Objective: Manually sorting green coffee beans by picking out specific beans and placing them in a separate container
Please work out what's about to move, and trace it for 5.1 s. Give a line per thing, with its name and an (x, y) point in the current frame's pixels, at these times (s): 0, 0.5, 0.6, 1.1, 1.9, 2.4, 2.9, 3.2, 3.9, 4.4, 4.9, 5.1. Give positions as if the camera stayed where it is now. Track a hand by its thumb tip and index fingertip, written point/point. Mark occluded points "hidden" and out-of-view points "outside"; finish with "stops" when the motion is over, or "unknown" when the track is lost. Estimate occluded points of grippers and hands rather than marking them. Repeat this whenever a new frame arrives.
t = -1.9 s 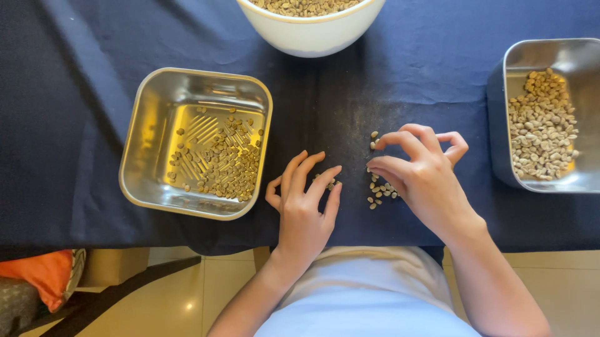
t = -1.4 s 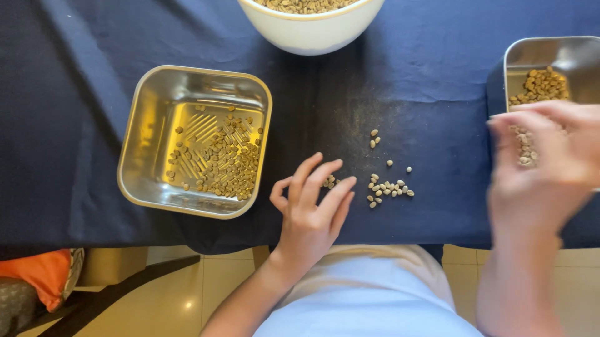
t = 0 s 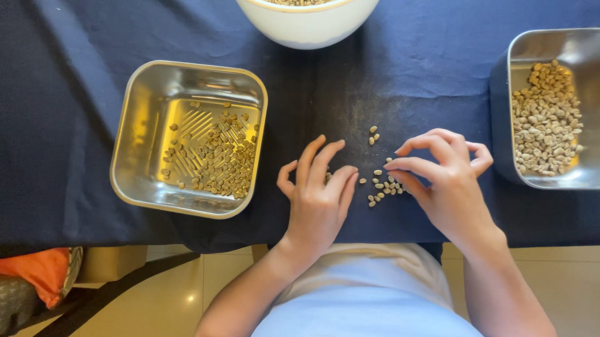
left hand: (352, 169)/(353, 175) (364, 181)/(360, 188) (362, 177)/(357, 187) (358, 172)/(359, 167) (355, 176)/(360, 174) (343, 167)/(343, 173) (363, 179)/(365, 182) (364, 185)/(366, 186) (352, 182)/(371, 183) (348, 172)/(349, 173) (370, 193)/(366, 198) (369, 190)/(363, 196)
right hand: (392, 172)/(389, 171) (375, 173)/(372, 170) (373, 175)/(369, 173) (378, 176)/(384, 174) (398, 166)/(395, 167) (391, 179)/(387, 176) (379, 178)/(380, 174) (374, 178)/(376, 178) (391, 176)/(393, 180) (380, 188)/(377, 188) (389, 178)/(385, 178) (389, 177)/(386, 177)

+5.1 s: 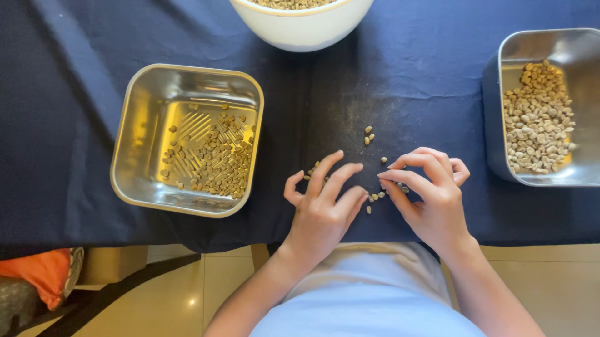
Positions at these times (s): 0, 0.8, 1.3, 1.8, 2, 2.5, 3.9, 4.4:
left hand: (367, 190)/(361, 196) (363, 187)/(360, 188) (363, 187)/(357, 189) (356, 184)/(353, 188) (340, 180)/(342, 186) (369, 189)/(366, 198) (362, 186)/(358, 177) (352, 180)/(355, 179)
right hand: (387, 177)/(383, 177) (371, 206)/(371, 205) (377, 199)/(377, 194) (366, 203)/(366, 200) (392, 179)/(395, 177) (461, 144)/(459, 143) (387, 192)/(386, 190) (373, 192)/(373, 193)

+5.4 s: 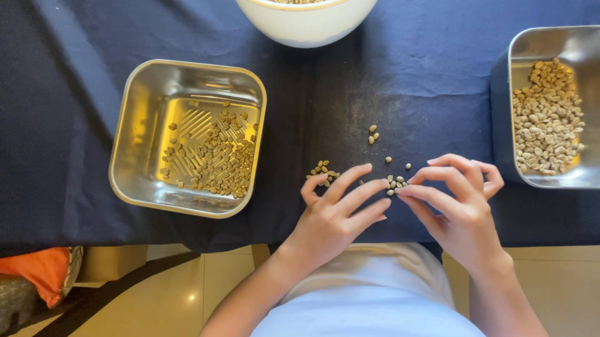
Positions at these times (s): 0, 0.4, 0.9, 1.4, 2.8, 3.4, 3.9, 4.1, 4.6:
left hand: (382, 207)/(382, 206) (346, 177)/(351, 181) (344, 178)/(354, 175) (361, 187)/(362, 186) (350, 179)/(359, 179) (371, 190)/(377, 189) (371, 198)/(368, 198) (365, 196)/(363, 179) (348, 182)/(356, 175)
right hand: (403, 190)/(401, 193) (390, 154)/(371, 138) (385, 172)/(366, 158) (403, 187)/(395, 177) (383, 187)/(378, 179) (522, 138)/(526, 131) (395, 191)/(392, 190) (392, 194)/(389, 189) (382, 196)/(379, 189)

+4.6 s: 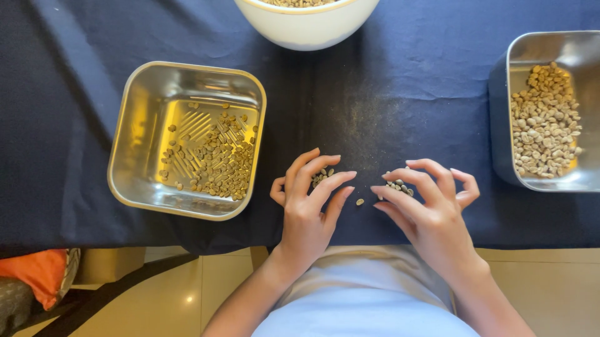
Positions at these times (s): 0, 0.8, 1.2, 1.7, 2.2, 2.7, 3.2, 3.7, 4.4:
left hand: (347, 184)/(354, 177) (381, 196)/(375, 197) (375, 188)/(368, 204) (372, 187)/(373, 190) (355, 181)/(358, 187) (349, 176)/(357, 180) (349, 177)/(356, 181) (348, 177)/(356, 183) (343, 174)/(347, 154)
right hand: (380, 198)/(377, 191) (562, 151)/(567, 128) (438, 181)/(433, 180) (396, 199)/(394, 198) (405, 198)/(407, 191) (385, 203)/(386, 203) (376, 202)/(378, 205) (408, 193)/(407, 194) (376, 196)/(365, 198)

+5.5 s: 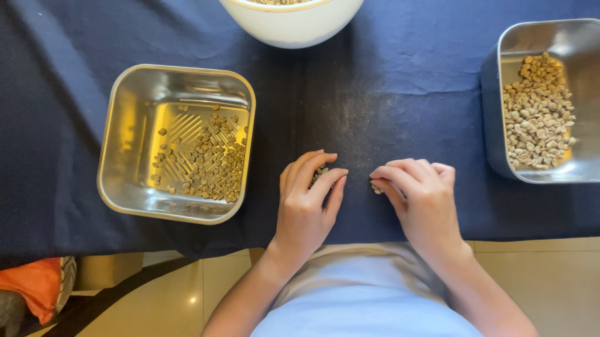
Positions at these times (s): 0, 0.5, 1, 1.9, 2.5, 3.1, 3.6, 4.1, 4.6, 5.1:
left hand: (343, 175)/(345, 171) (343, 176)/(346, 173) (346, 176)/(347, 175) (357, 192)/(358, 188) (343, 184)/(356, 184) (322, 174)/(334, 168) (370, 218)/(358, 209) (350, 186)/(351, 186) (362, 200)/(356, 201) (357, 194)/(354, 197)
right hand: (375, 178)/(375, 177) (363, 186)/(365, 184) (365, 192)/(366, 190) (397, 186)/(396, 189) (367, 192)/(364, 190) (358, 179)/(360, 183) (497, 147)/(494, 143) (379, 213)/(378, 210) (372, 210)/(371, 210) (373, 216)/(373, 214)

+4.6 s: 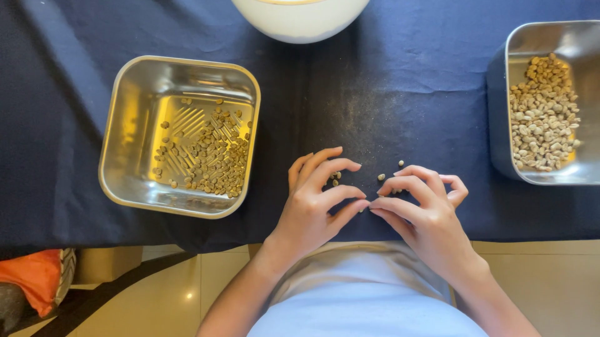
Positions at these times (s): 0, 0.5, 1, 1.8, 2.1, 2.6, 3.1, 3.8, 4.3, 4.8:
green coffee bean: (381, 196) (381, 196) (381, 196) (381, 196) (381, 196) (381, 196) (381, 196) (365, 192) (360, 185) (360, 185)
left hand: (366, 198)/(360, 199) (361, 191)/(358, 194) (367, 200)/(370, 201) (345, 176)/(346, 177) (345, 175)/(346, 177) (346, 176)/(348, 177) (384, 194)/(380, 190) (366, 191)/(360, 192) (344, 171)/(354, 171) (346, 173)/(354, 172)
right hand: (375, 208)/(374, 208) (377, 214)/(376, 211) (397, 188)/(391, 187) (365, 205)/(365, 207) (384, 186)/(373, 183) (357, 209)/(359, 210) (480, 145)/(476, 144) (383, 179)/(384, 178) (413, 169)/(410, 174) (394, 178)/(391, 176)

